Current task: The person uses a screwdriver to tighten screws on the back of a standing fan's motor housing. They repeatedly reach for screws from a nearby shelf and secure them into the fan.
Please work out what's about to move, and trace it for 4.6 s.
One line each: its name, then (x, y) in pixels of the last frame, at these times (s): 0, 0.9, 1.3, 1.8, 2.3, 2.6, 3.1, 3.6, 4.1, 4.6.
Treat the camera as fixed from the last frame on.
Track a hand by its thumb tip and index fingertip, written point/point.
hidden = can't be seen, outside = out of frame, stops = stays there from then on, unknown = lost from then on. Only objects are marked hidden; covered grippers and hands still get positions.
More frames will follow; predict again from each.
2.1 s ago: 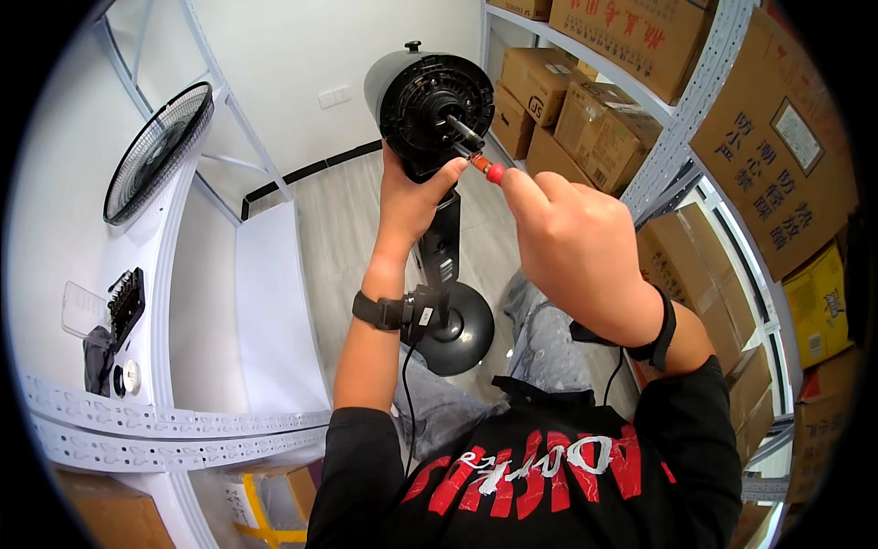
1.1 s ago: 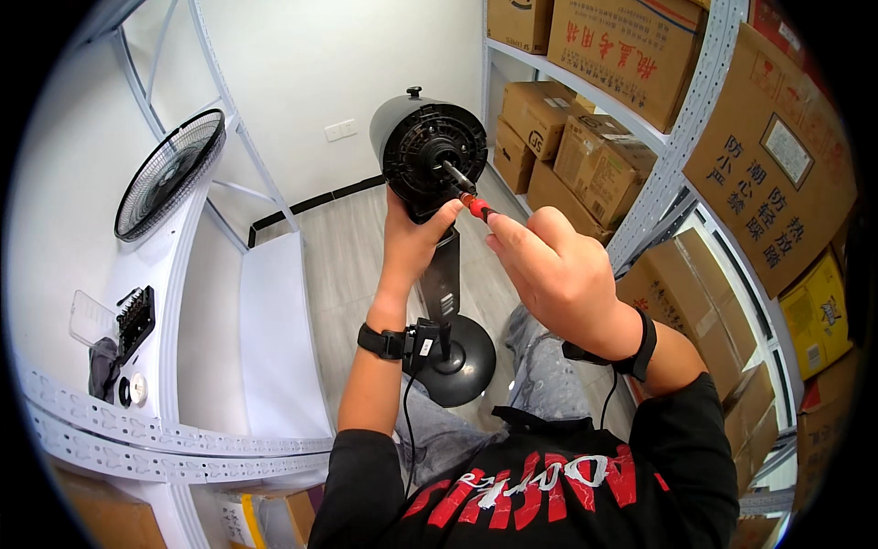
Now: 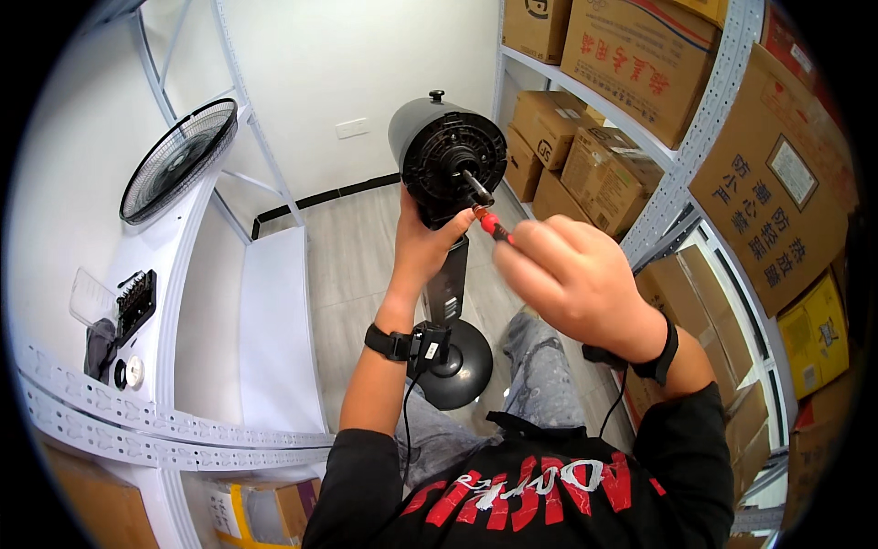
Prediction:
red and black screwdriver: (494, 226) (505, 223) (501, 216) (507, 217) (502, 213) (503, 224) (510, 220) (567, 261) (565, 286) (612, 293)
black standing fan: (443, 217) (448, 216) (445, 213) (447, 216) (446, 219) (445, 220) (443, 217) (459, 209) (446, 232) (456, 265)
right hand: (517, 271)/(510, 255) (532, 257)/(528, 246) (518, 248)/(537, 254) (541, 252)/(546, 247) (520, 246)/(519, 226) (534, 259)/(520, 238) (527, 249)/(529, 223) (592, 277)/(584, 255) (584, 300)/(582, 284) (629, 309)/(627, 293)

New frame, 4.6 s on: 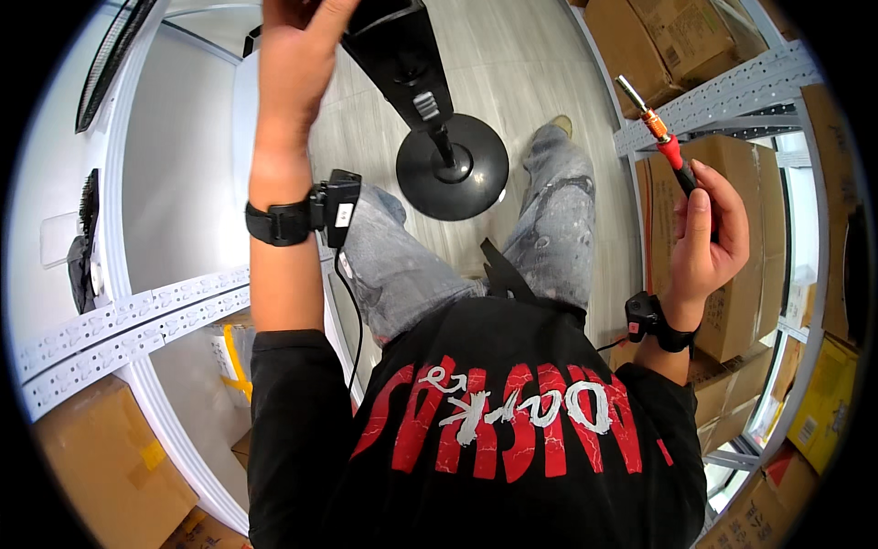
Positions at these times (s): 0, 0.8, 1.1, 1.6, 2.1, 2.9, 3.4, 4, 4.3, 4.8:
red and black screwdriver: (672, 151) (702, 277) (674, 302) (650, 314) (613, 314) (544, 324) (535, 323) (554, 296) (558, 289) (631, 226)
black standing fan: (398, 48) (362, 23) (362, 28) (326, 13) (309, 13) (245, 28) (211, 36) (192, 30) (180, 32) (273, 9)
left hand: outside outside outside outside outside outside outside/(153, 33) unknown
right hand: (692, 190)/(696, 164) (696, 297)/(705, 286) (668, 318)/(672, 310) (643, 320)/(647, 320) (606, 315)/(600, 320) (536, 319)/(534, 326) (520, 315)/(519, 317) (548, 292)/(544, 298) (552, 287)/(553, 291) (619, 225)/(623, 223)

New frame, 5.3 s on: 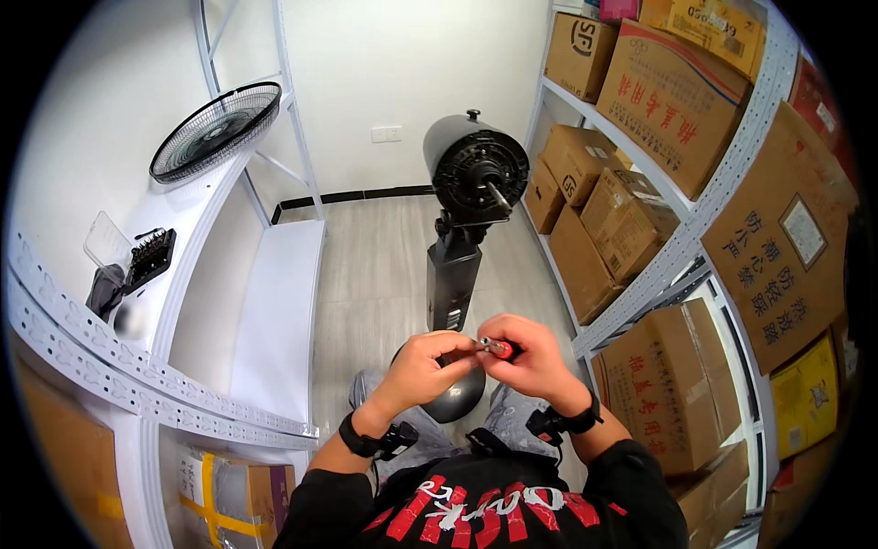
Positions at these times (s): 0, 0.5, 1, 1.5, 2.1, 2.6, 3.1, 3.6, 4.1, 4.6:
red and black screwdriver: (501, 349) (457, 343) (459, 332) (480, 332) (490, 330) (503, 326) (516, 335) (504, 330) (484, 317) (500, 315)
small metal screwdriver bit: hidden (442, 344) (398, 335) (444, 313) (494, 292) (505, 287) (509, 309) (464, 311) (435, 278) (454, 284)
small screw: hidden hidden hidden hidden hidden hidden hidden hidden (405, 247) (459, 266)
left hand: (474, 362)/(477, 349) (430, 342)/(429, 332) (382, 312)/(387, 306) (433, 293)/(445, 286) (456, 318)/(461, 297) (145, 245)/(146, 240) (167, 245)/(163, 252) (140, 233)/(140, 233) (397, 252)/(402, 238) (445, 263)/(451, 257)
right hand: (482, 357)/(484, 342) (435, 346)/(433, 334) (437, 346)/(430, 319) (483, 345)/(468, 312) (481, 339)/(473, 318) (495, 336)/(486, 312) (508, 346)/(501, 319) (508, 350)/(499, 311) (487, 342)/(481, 302) (509, 339)/(502, 300)

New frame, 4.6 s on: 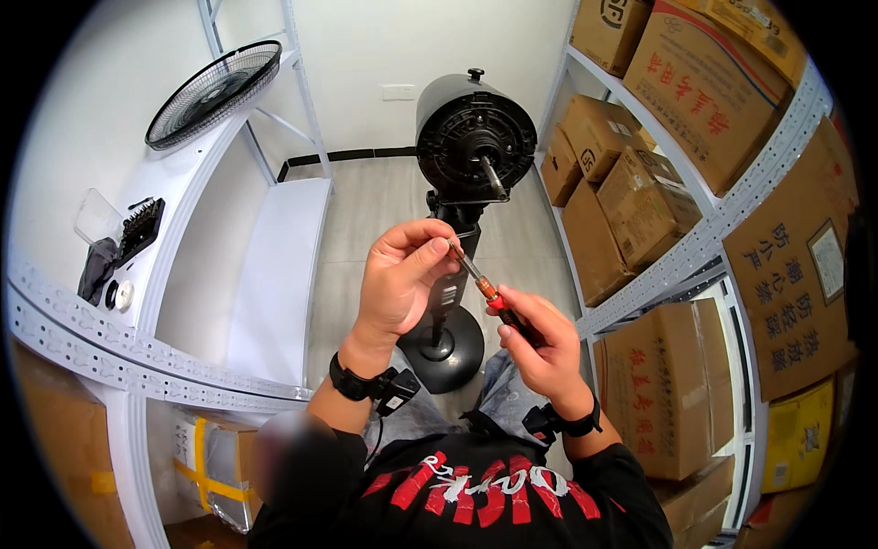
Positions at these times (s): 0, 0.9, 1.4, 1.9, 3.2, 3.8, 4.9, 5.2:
red and black screwdriver: (497, 303) (503, 290) (499, 275) (504, 235) (466, 199) (464, 197) (492, 204) (492, 195)
small metal screwdriver bit: (460, 253) (451, 236) (448, 211) (452, 173) (434, 158) (435, 153) (448, 160) (443, 157)
small screw: (453, 246) (444, 228) (443, 203) (446, 166) (431, 153) (430, 147) (442, 154) (437, 152)
left hand: (437, 242)/(444, 235) (426, 221)/(447, 218) (429, 197)/(471, 198) (430, 182)/(379, 116) (489, 203)/(454, 150) (422, 127)/(466, 125) (416, 138)/(440, 120) (413, 139)/(440, 119)
right hand: (505, 330)/(500, 287) (518, 336)/(536, 322) (507, 331)/(542, 324) (513, 293)/(545, 287) (480, 257)/(479, 240) (494, 263)/(483, 243) (520, 240)/(520, 221) (518, 240)/(522, 224)

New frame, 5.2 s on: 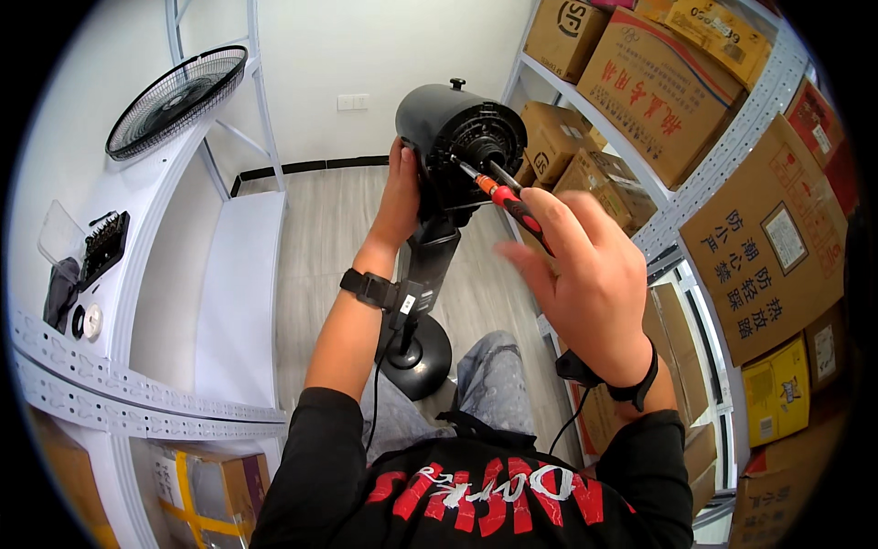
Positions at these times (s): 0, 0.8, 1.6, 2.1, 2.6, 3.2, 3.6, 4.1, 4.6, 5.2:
red and black screwdriver: (505, 198) (494, 201) (494, 202) (492, 195) (492, 200) (482, 209) (483, 196) (479, 197) (483, 197) (487, 203)
left hand: (398, 146)/(419, 127) (404, 144)/(427, 130) (411, 145)/(426, 131) (409, 145)/(428, 133) (410, 147)/(427, 136) (409, 148)/(427, 135) (410, 152)/(432, 145) stops
right hand: (527, 237)/(535, 222) (528, 245)/(525, 229) (526, 253)/(518, 232) (527, 238)/(520, 222) (527, 246)/(518, 225) (507, 272)/(485, 251) (510, 245)/(502, 223) (509, 251)/(506, 238) (511, 264)/(513, 254) (508, 248)/(504, 234)

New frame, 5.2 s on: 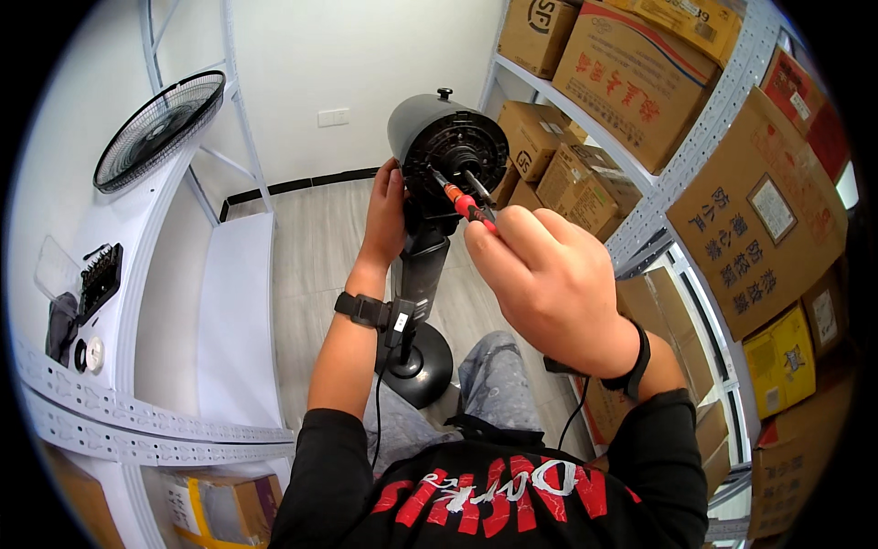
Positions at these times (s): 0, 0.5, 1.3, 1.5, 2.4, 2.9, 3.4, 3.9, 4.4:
red and black screwdriver: (466, 206) (465, 199) (462, 190) (461, 201) (451, 198) (466, 195) (466, 193) (538, 281) (514, 253)
small metal screwdriver bit: (432, 170) (435, 168) (431, 167) (429, 170) (427, 170) (434, 167) (436, 167) (494, 249) (468, 215)
left hand: (392, 166)/(408, 155) (389, 168)/(412, 164) (401, 169)/(414, 157) (400, 169)/(416, 162) (397, 166)/(413, 162) (404, 177)/(405, 165) (390, 180)/(397, 165) (384, 192)/(399, 162) (363, 150)/(378, 132)
right hand: (491, 247)/(486, 234) (485, 243)/(490, 219) (485, 225)/(487, 213) (483, 254)/(470, 236) (476, 264)/(455, 246) (482, 240)/(480, 220) (483, 236)/(483, 218) (559, 316)/(565, 309) (550, 294)/(560, 286)

